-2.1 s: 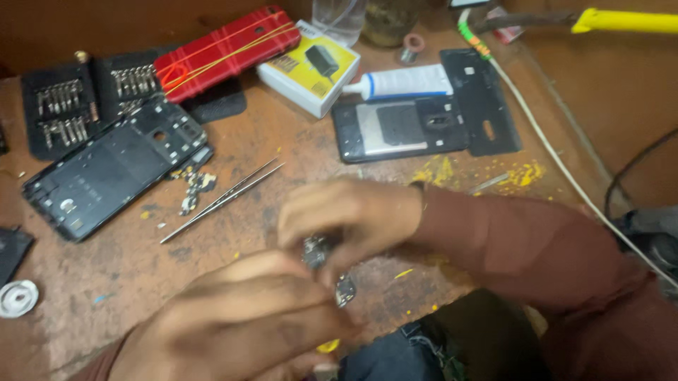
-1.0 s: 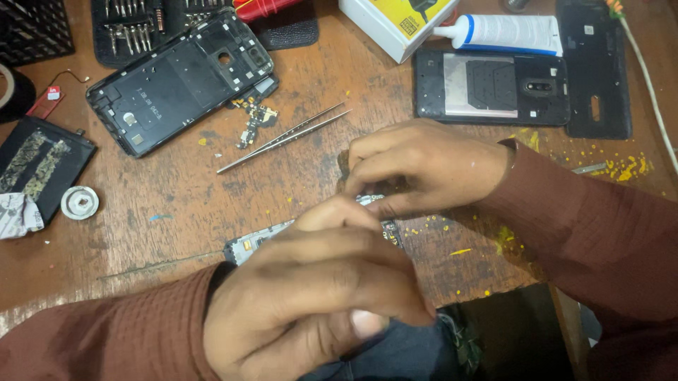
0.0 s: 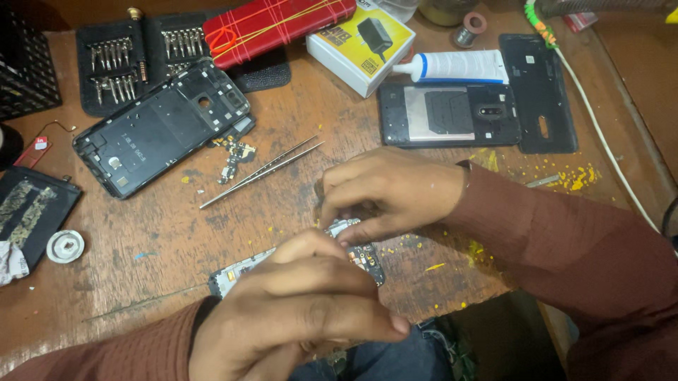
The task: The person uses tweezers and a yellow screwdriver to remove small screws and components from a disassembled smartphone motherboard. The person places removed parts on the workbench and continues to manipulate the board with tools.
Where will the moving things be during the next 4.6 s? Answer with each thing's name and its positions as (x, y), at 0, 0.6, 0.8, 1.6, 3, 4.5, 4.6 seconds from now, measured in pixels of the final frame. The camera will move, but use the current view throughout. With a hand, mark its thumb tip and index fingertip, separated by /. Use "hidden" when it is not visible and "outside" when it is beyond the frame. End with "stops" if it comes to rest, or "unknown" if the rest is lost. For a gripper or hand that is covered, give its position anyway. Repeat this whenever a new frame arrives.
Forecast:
metal tweezers: (262, 174) (262, 174) (262, 174) (262, 174) (287, 166) (91, 122) (100, 120)
yellow screwdriver: hidden hidden hidden hidden (367, 85) (355, 127) (355, 128)
left hand: (350, 331)/(386, 328) (371, 367)/(397, 357) (372, 373)/(392, 347) (374, 370)/(385, 349) (283, 191)/(310, 166) (126, 114)/(108, 96) (134, 115)/(116, 98)
right hand: (345, 249)/(329, 225) (344, 249)/(329, 223) (343, 249)/(328, 224) (345, 250)/(332, 227) (346, 154)/(344, 120) (340, 180)/(327, 159) (339, 182)/(327, 163)

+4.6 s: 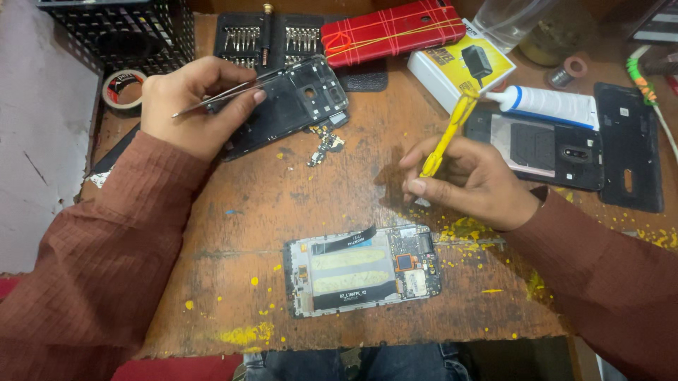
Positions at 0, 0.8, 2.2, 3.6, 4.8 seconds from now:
yellow screwdriver: (445, 143) (439, 151) stops
right hand: (417, 190)/(407, 170) (412, 198)/(402, 179) stops

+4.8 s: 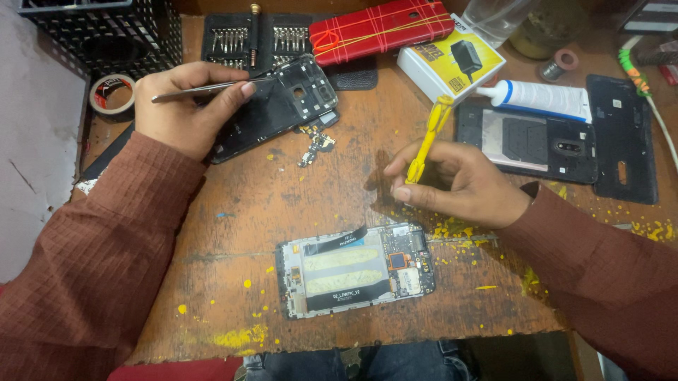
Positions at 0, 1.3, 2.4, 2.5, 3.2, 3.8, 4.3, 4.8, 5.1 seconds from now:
metal tweezers: (212, 89) (208, 84) (207, 84) (207, 84) (207, 84) (210, 86) (204, 87) (242, 120) (259, 141)
yellow screwdriver: (425, 149) (427, 148) (426, 147) (426, 147) (427, 148) (428, 148) (447, 158) (409, 250) (400, 215)
left hand: (246, 89)/(244, 77) (243, 88)/(240, 72) (242, 88)/(239, 72) (241, 87)/(239, 72) (241, 85)/(237, 73) (243, 87)/(240, 73) (244, 87)/(242, 74) (279, 123)/(287, 112) (296, 150)/(302, 137)
right hand: (402, 199)/(392, 180) (404, 197)/(394, 178) (403, 196)/(393, 177) (404, 196)/(393, 177) (403, 198)/(393, 179) (404, 198)/(393, 179) (421, 203)/(426, 201) (436, 311)/(383, 227) (427, 278)/(388, 208)

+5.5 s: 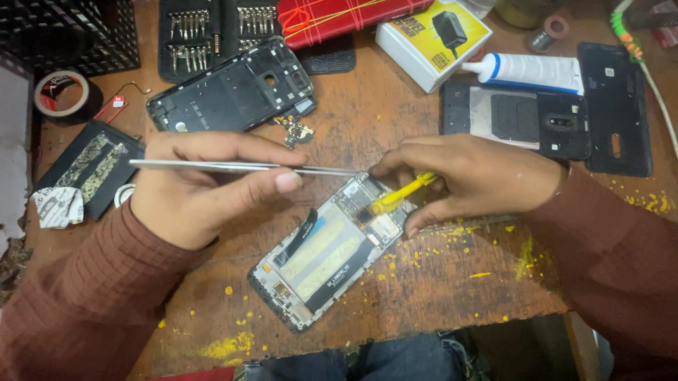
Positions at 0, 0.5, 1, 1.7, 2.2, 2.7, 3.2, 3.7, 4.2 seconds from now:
metal tweezers: (244, 167) (306, 205) (334, 214) (338, 217) (339, 217) (334, 213) stops
yellow screwdriver: (405, 193) (409, 171) (407, 178) (404, 183) (402, 187) (401, 188) stops
left hand: (285, 184)/(293, 161) (339, 232)/(350, 209) (363, 238)/(374, 213) (366, 239)/(376, 217) (368, 241)/(378, 219) (365, 238)/(373, 213) (360, 239)/(370, 216) stops
right hand: (408, 232)/(374, 176) (409, 219)/(397, 202) (413, 223)/(397, 203) (414, 229)/(397, 208) (413, 232)/(399, 209) (412, 234)/(393, 209) (413, 232)/(399, 207) (410, 233)/(394, 204) (411, 233)/(390, 206)

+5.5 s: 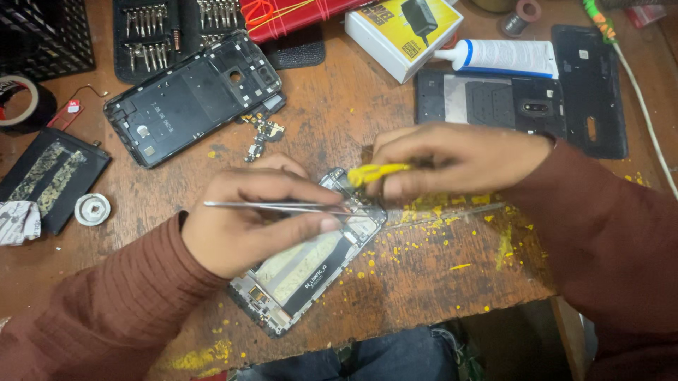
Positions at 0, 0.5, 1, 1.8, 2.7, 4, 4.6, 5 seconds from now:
metal tweezers: (282, 207) (253, 178) (257, 179) (259, 180) (261, 180) (261, 185) stops
yellow screwdriver: (381, 171) (403, 178) (399, 151) (396, 155) (395, 156) (400, 166) (409, 165) (416, 182)
left hand: (328, 231)/(338, 204) (289, 176)/(311, 166) (292, 178)/(313, 168) (294, 181)/(315, 171) (296, 182)/(317, 173) (296, 185)/(317, 176) stops
right hand: (388, 200)/(371, 202) (411, 214)/(405, 214) (406, 173)/(402, 186) (406, 177)/(397, 186) (405, 179)/(398, 188) (402, 193)/(394, 196) (406, 207)/(396, 209) (413, 209)/(387, 222)

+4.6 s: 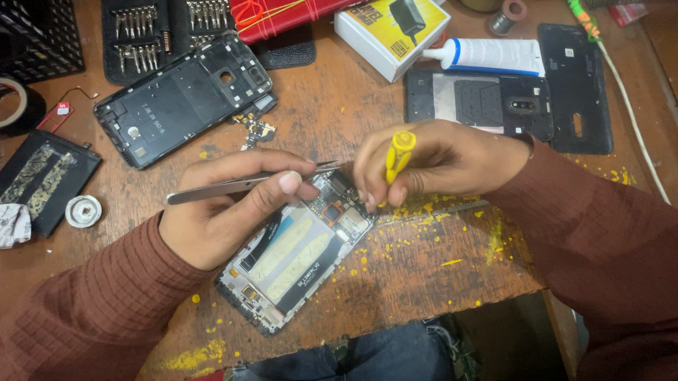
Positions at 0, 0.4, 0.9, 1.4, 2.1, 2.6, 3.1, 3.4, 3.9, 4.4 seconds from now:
metal tweezers: (252, 183) (250, 185) (252, 187) (239, 192) (383, 182) (381, 173) (377, 203) (376, 223) (386, 236) (325, 206)
yellow screwdriver: (396, 161) (404, 178) (411, 187) (417, 225) (425, 191) (411, 190) hidden hidden hidden (376, 218)
opened smartphone chassis with motherboard: (295, 250) (293, 250) (294, 251) (295, 251) (299, 272) (300, 283) (311, 265) (318, 253) (307, 251) (311, 257)
left hand: (289, 186)/(310, 172) (286, 187)/(307, 173) (288, 188)/(309, 176) (288, 184)/(309, 161) (435, 210)/(430, 170) (398, 207)/(438, 159) (398, 249)/(425, 218) (419, 259)/(426, 226) (407, 291)/(422, 251) (411, 247)/(386, 196)
right hand: (394, 202)/(385, 205) (401, 203)/(377, 217) (401, 216)/(397, 225) (402, 233)/(390, 231) (398, 205)/(373, 188) (394, 209)/(385, 201) (387, 214)/(355, 201) (385, 217)/(351, 203) (388, 221)/(349, 198) (386, 220)/(360, 202)

